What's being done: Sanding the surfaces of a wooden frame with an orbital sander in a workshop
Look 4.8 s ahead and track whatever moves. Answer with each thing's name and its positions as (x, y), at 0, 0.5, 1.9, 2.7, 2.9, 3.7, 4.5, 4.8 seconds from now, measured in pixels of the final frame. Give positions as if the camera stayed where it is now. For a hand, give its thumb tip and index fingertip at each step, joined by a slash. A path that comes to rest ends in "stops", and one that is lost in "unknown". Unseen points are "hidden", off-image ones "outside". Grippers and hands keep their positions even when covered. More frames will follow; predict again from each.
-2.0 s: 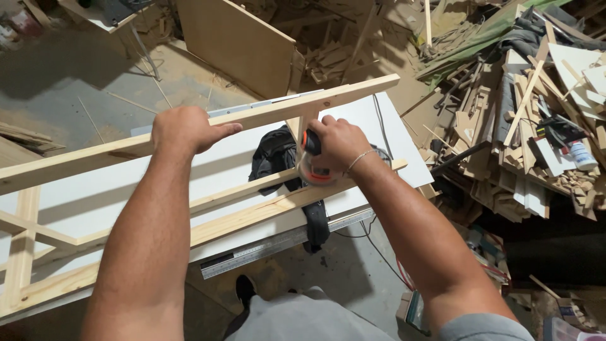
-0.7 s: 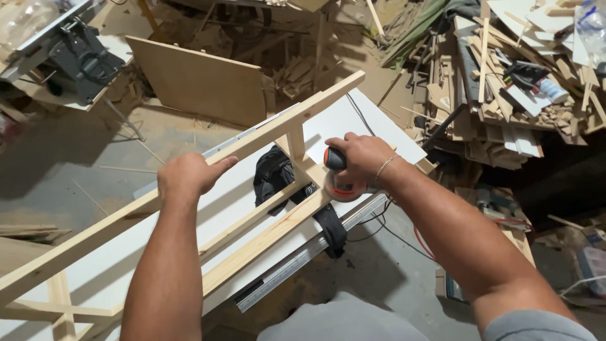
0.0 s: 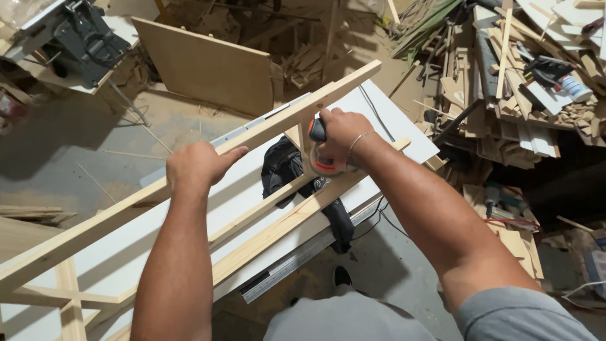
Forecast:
long pine wooden frame: (218, 213) (217, 211) (219, 209) (219, 209) (218, 209) (215, 205) stops
orange and black orbital sander: (325, 150) (334, 167) (363, 184) (367, 181) (360, 180) (346, 189) (351, 171) (337, 168)
left hand: (250, 150)/(213, 168) (251, 152)/(217, 167) (256, 161)/(222, 175) (256, 159)/(222, 175) (255, 159)/(221, 174) (253, 156)/(221, 169) (250, 152)/(217, 165) (250, 149)/(217, 159)
right hand: (320, 151)/(324, 121) (333, 175)/(328, 138) (361, 193)/(364, 151) (366, 188)/(368, 148) (360, 188)/(362, 147) (344, 202)/(344, 158) (353, 184)/(341, 137) (338, 176)/(326, 137)

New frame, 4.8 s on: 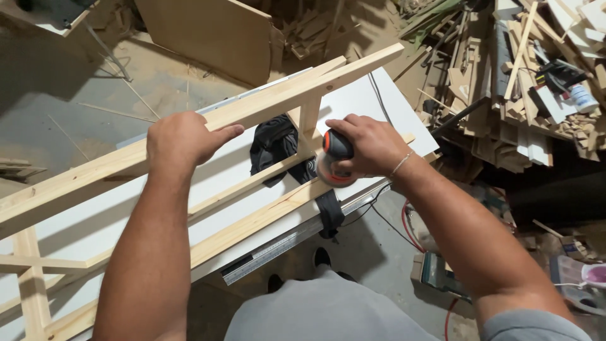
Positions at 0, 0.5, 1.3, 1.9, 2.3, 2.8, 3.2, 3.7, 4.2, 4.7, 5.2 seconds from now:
long pine wooden frame: (201, 185) (209, 182) (213, 179) (209, 179) (210, 181) (210, 182) (210, 184) (209, 182) (210, 184) (212, 182) (216, 181)
orange and black orbital sander: (336, 161) (299, 184) (331, 166) (332, 139) (327, 145) (330, 151) (320, 142) (332, 152) (327, 150) (353, 158) (380, 148)
right hand: (337, 170)/(328, 125) (296, 198)/(277, 153) (332, 175)/(315, 134) (335, 144)/(316, 104) (329, 151)/(309, 114) (331, 158)/(311, 119) (323, 146)/(305, 111) (334, 160)/(315, 121) (329, 157)/(311, 119) (356, 172)/(336, 128) (387, 162)/(373, 121)

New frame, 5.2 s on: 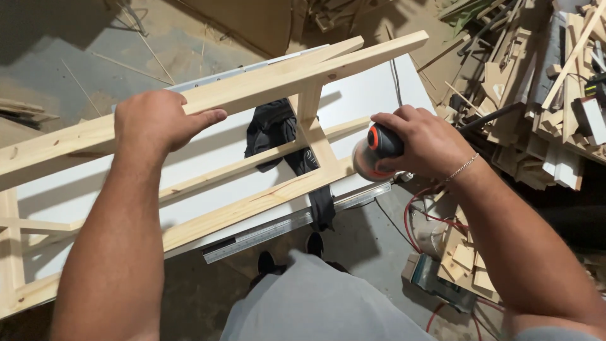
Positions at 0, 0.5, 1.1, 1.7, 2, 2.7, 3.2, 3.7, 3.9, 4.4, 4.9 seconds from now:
orange and black orbital sander: (378, 152) (374, 161) (365, 166) (349, 169) (338, 169) (346, 169) (325, 146) (322, 144) (320, 145) (318, 148) (334, 148)
left hand: (222, 116)/(184, 118) (227, 111)/(178, 133) (226, 112)/(179, 133) (226, 111)/(178, 134) (225, 110)/(178, 134) (226, 109)/(177, 135) (223, 115)/(186, 113) stops
right hand: (382, 169)/(375, 120) (379, 175)/(369, 130) (369, 181)/(357, 135) (353, 184)/(340, 140) (344, 184)/(329, 142) (349, 185)/(338, 137) (328, 158)/(321, 109) (326, 156)/(318, 107) (324, 157)/(316, 108) (322, 162)/(314, 113) (338, 162)/(331, 113)

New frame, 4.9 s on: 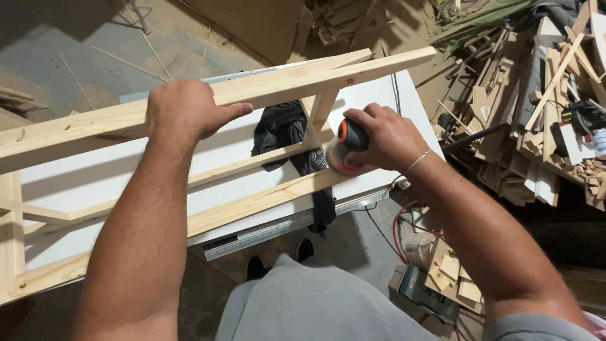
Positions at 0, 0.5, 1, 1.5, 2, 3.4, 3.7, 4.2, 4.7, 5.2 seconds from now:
long pine wooden frame: (201, 155) (201, 154) (202, 157) (203, 154) (201, 153) (214, 155) (209, 155) (197, 155) (185, 101) (197, 150)
orange and black orbital sander: (348, 149) (333, 175) (233, 204) (303, 176) (408, 147) (398, 165) (422, 157) (431, 172) (420, 186) (403, 221)
left hand: (250, 112)/(208, 110) (251, 112)/(208, 112) (255, 111)/(209, 113) (250, 111)/(206, 111) (252, 109)/(208, 105) (248, 98)/(200, 115) (234, 110)/(207, 101) (238, 201)/(220, 191) (202, 146)/(186, 136) (214, 147)/(177, 151)
right hand: (351, 162)/(347, 116) (337, 190)/(328, 145) (233, 219)/(214, 176) (297, 192)/(296, 146) (406, 153)/(425, 115) (389, 177)/(420, 145) (415, 167)/(453, 135) (427, 185)/(469, 154) (415, 200)/(456, 167) (398, 234)/(422, 198)

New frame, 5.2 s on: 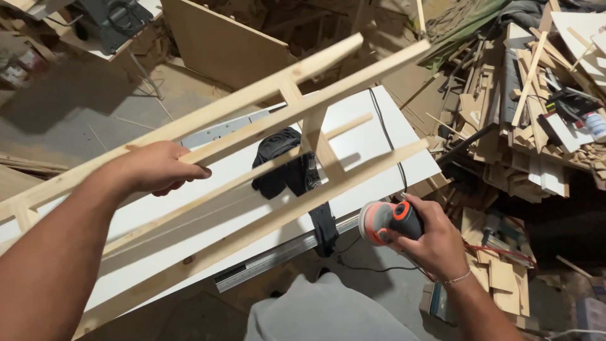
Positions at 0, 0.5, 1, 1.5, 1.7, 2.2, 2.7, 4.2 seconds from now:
long pine wooden frame: (194, 180) (198, 192) (205, 185) (203, 189) (205, 188) (204, 189) (200, 187) (198, 181)
orange and black orbital sander: (390, 223) (385, 225) (371, 181) (342, 177) (335, 178) (331, 174) (340, 181) (320, 170)
left hand: (208, 176)/(178, 183) (206, 177)/(197, 181) (229, 156)/(212, 157) (232, 159)/(214, 158) (236, 164)/(216, 166) (238, 165)/(216, 165) (240, 156)/(211, 155) (236, 128)/(209, 139)
right hand: (386, 234)/(405, 198) (386, 244)/(401, 195) (366, 193)/(382, 149) (342, 189)/(343, 148) (337, 189)/(339, 151) (332, 185)/(333, 144) (345, 193)/(343, 147) (322, 180)/(317, 135)

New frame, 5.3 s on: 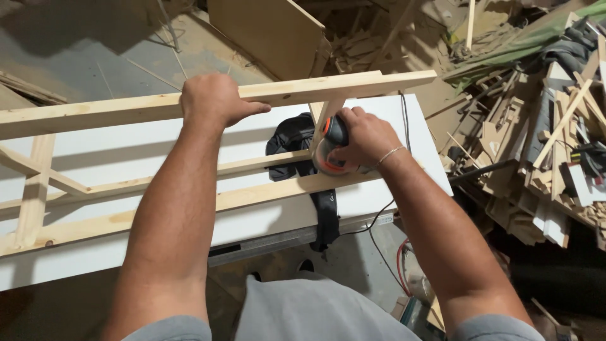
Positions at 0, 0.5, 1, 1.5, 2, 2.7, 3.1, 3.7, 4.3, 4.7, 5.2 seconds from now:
orange and black orbital sander: (334, 147) (334, 154) (330, 157) (332, 158) (350, 179) (348, 179) (343, 160) (338, 159) (336, 148) (333, 149) (335, 155)
right hand: (335, 157)/(339, 117) (335, 162)/(338, 125) (328, 166)/(333, 128) (329, 167)/(335, 125) (348, 192)/(356, 148) (350, 189)/(354, 147) (340, 167)/(352, 128) (336, 169)/(347, 127) (334, 158)/(346, 119) (329, 161)/(341, 121) (332, 167)/(344, 126)

